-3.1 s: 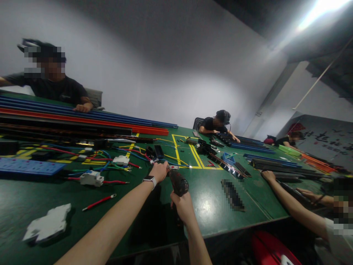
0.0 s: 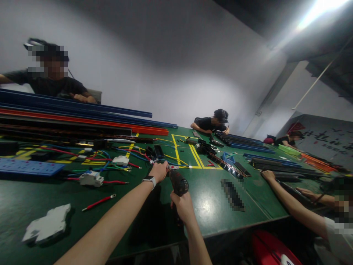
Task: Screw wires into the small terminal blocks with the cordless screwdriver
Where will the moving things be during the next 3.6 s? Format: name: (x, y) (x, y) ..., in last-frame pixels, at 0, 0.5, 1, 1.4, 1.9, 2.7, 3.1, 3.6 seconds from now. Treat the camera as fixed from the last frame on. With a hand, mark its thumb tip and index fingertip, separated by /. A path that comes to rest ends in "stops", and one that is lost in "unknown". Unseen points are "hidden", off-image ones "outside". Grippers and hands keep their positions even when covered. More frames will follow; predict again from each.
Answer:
black cordless screwdriver: (178, 184) (178, 184) (178, 184) (178, 184) (178, 184) (178, 184) (178, 184) (188, 189)
right hand: (174, 194)/(172, 200) (174, 194)/(173, 200) (174, 195)/(172, 200) (174, 194)/(172, 199) (174, 195)/(172, 199) (174, 195)/(173, 201) (174, 195)/(172, 199) (181, 196)/(183, 192)

